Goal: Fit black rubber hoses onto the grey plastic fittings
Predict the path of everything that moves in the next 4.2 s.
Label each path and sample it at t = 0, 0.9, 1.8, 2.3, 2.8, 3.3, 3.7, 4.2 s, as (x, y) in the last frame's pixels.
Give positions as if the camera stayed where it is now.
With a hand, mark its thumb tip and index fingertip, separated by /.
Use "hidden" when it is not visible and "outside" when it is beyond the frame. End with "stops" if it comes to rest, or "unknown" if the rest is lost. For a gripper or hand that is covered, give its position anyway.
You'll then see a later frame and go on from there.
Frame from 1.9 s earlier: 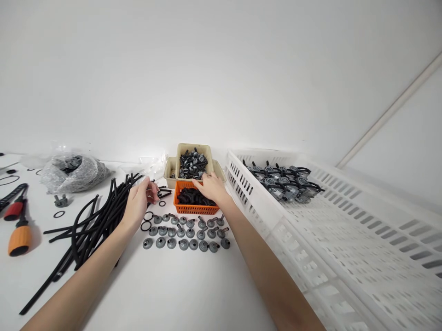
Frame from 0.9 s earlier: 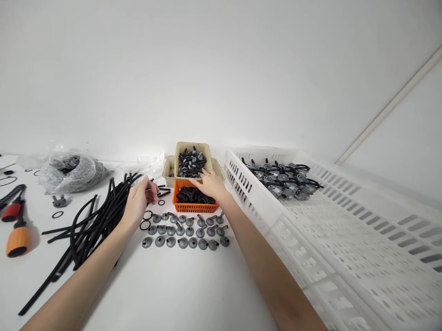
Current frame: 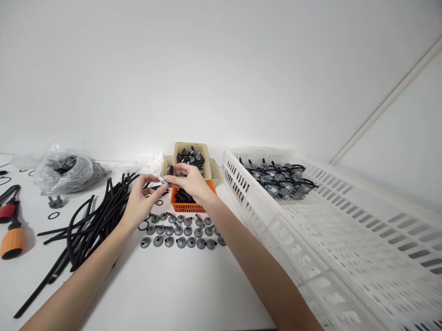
grey plastic fitting: (164, 181) (162, 184) (159, 182) (156, 188) (154, 192) (147, 185) (151, 189) (158, 186)
left hand: (166, 186)/(158, 182) (165, 188)/(164, 179) (161, 186)/(157, 182) (156, 181)/(156, 193) (153, 182)/(155, 194) (148, 176)/(149, 190) (155, 178)/(155, 187) (166, 191)/(161, 185)
right hand: (163, 177)/(168, 171) (162, 177)/(161, 188) (163, 179)/(164, 189) (160, 183)/(157, 188) (167, 186)/(158, 192) (192, 174)/(185, 175) (193, 169)/(187, 171) (168, 189)/(167, 188)

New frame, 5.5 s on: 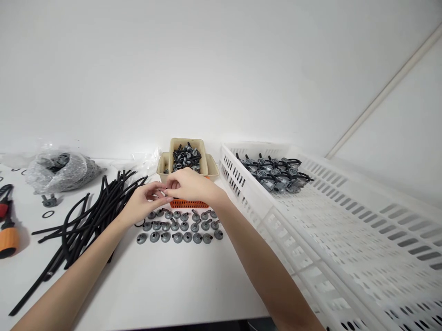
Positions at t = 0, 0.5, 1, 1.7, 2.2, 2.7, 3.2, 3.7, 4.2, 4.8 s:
beige tub of fittings with black hoses: (188, 156) (188, 156) (188, 156) (185, 156) (187, 156) (188, 157) (181, 157) (178, 159) stops
handful of grey plastic fittings: (156, 232) (156, 232) (156, 232) (156, 232) (156, 232) (156, 232) (156, 232) (161, 225) (164, 229) (173, 226)
left hand: (171, 198)/(170, 189) (166, 205)/(164, 205) (155, 184)/(161, 188) (170, 206)/(165, 199) (162, 191)/(158, 194) (163, 192)/(159, 196) (164, 194)/(160, 197) (171, 228)/(167, 211) (174, 237)/(166, 213) (172, 225)/(173, 217)
right hand: (169, 192)/(171, 196) (166, 205)/(169, 206) (197, 169)/(195, 168) (205, 168)/(200, 167) (206, 168)/(205, 169) (209, 168)/(207, 166) (197, 167)/(199, 166) (209, 159)/(206, 162) (221, 158)/(215, 162) (205, 218)/(209, 212)

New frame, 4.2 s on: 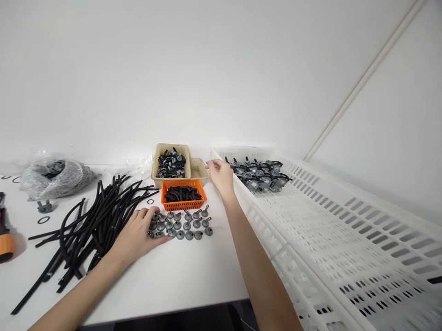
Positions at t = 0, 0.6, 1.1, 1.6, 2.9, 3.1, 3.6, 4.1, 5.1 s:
handful of grey plastic fittings: (191, 230) (193, 228) (183, 231) (180, 237) (186, 235) (184, 236) (189, 234) (211, 190) hidden
handful of grey plastic fittings: (158, 228) (167, 225) (172, 228) (172, 228) (177, 226) (177, 225) (178, 230) stops
left hand: (168, 235)/(160, 213) (166, 224)/(166, 217) (168, 226)/(171, 219) (176, 226)/(177, 221) (177, 225)/(179, 221) (177, 224)/(179, 222) (177, 226)/(178, 225) stops
right hand: (209, 162)/(204, 165) (196, 216)/(199, 210) (173, 235)/(178, 219) (174, 242)/(173, 223) (183, 232)/(182, 231) (177, 240)/(181, 236) (184, 233)/(188, 233) (205, 181)/(210, 189) (191, 172)/(192, 171)

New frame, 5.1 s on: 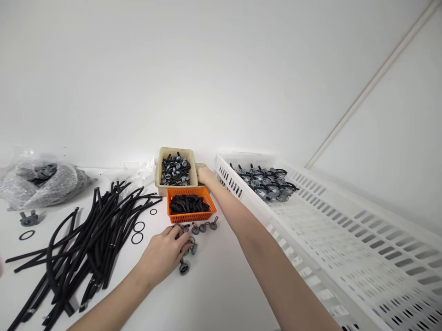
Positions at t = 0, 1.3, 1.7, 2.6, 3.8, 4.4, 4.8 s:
handful of grey plastic fittings: (185, 243) (178, 251) (195, 182) (203, 178) hidden hidden hidden
small handful of grey plastic fittings: hidden (197, 239) (197, 239) (197, 239) (190, 240) (188, 243) (211, 184)
left hand: (187, 240)/(186, 242) (185, 237)/(176, 252) (199, 172)/(189, 187) (213, 169)/(208, 167) (185, 233)/(186, 230) (182, 234)/(177, 237) (202, 167)/(195, 174)
right hand: (195, 178)/(195, 178) (213, 180)/(210, 179) (213, 178)/(210, 178) (215, 174)/(212, 173) (212, 171)/(209, 172) stops

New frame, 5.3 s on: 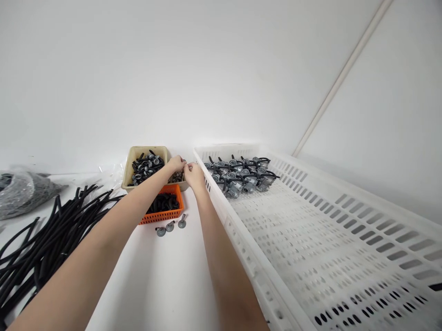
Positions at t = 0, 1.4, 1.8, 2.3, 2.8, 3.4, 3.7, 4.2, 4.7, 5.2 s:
three grey plastic fittings: (171, 227) (171, 227) (171, 227) (175, 223) (176, 217) (178, 210) (179, 206) (176, 166) hidden hidden
left hand: (186, 163)/(184, 163) (187, 175)/(187, 169) (178, 169)/(177, 169) (178, 231)/(176, 219) (184, 224)/(188, 214) (181, 222)/(185, 219) (179, 200)/(183, 201) (179, 164)/(180, 163) (148, 163)/(147, 161) (98, 138)/(98, 139)

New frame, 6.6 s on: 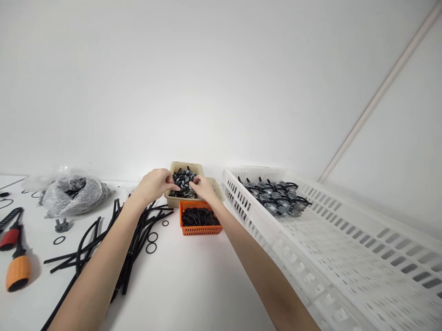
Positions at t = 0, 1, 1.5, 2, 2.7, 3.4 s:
grey fitting with short black hose: hidden (187, 215) (184, 214) (180, 216) (178, 216) (176, 221)
left hand: (179, 187)/(169, 188) (186, 219)/(186, 211) (184, 217)/(184, 209) (181, 215)/(181, 217) (174, 208)/(176, 218) (173, 210)/(175, 219)
right hand: (191, 183)/(192, 183) (187, 207)/(190, 218) (187, 207)/(187, 218) (182, 211)/(186, 222) (178, 217)/(183, 222) (172, 226)/(183, 223)

